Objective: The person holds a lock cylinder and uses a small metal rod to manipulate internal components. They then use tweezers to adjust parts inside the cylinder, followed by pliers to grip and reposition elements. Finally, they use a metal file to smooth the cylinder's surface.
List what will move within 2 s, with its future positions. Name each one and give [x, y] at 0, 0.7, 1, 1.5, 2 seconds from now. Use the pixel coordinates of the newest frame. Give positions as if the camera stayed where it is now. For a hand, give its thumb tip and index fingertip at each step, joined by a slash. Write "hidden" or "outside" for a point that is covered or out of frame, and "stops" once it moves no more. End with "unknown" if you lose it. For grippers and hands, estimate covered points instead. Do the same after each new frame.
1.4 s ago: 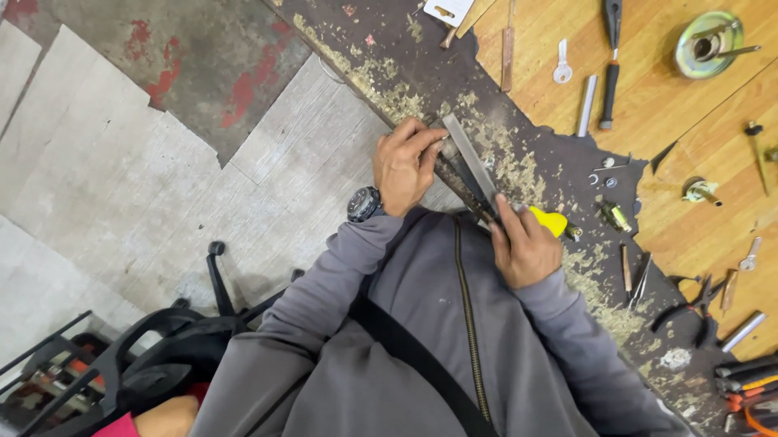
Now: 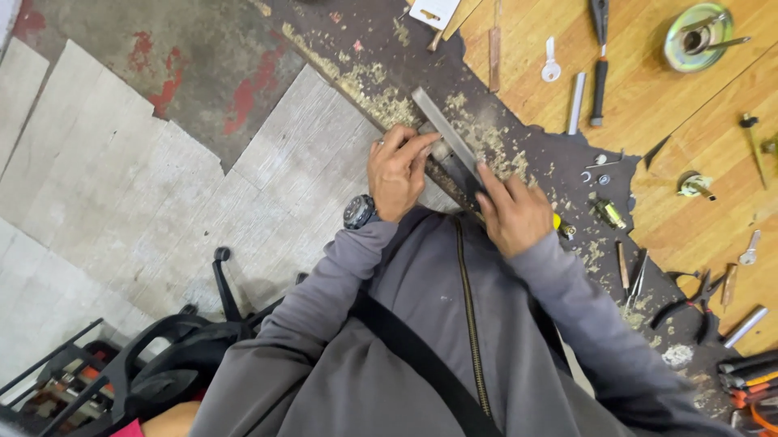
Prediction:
flat metal file with black handle: [455, 143] [428, 110] [365, 105] stops
small silver key: [435, 148] [460, 145] [530, 186] [661, 277] [626, 258]
yellow plastic-handled tool: [557, 222] [557, 222] [549, 221] [536, 218] hidden
left hand: [423, 142]/[437, 136] [455, 158]/[459, 140] [522, 203]/[526, 187] [552, 223]/[573, 210] [592, 243]/[600, 235]
right hand: [479, 196]/[480, 166] [477, 157]/[481, 141] [502, 222]/[521, 189] [662, 277]/[664, 264] [634, 265]/[640, 257]

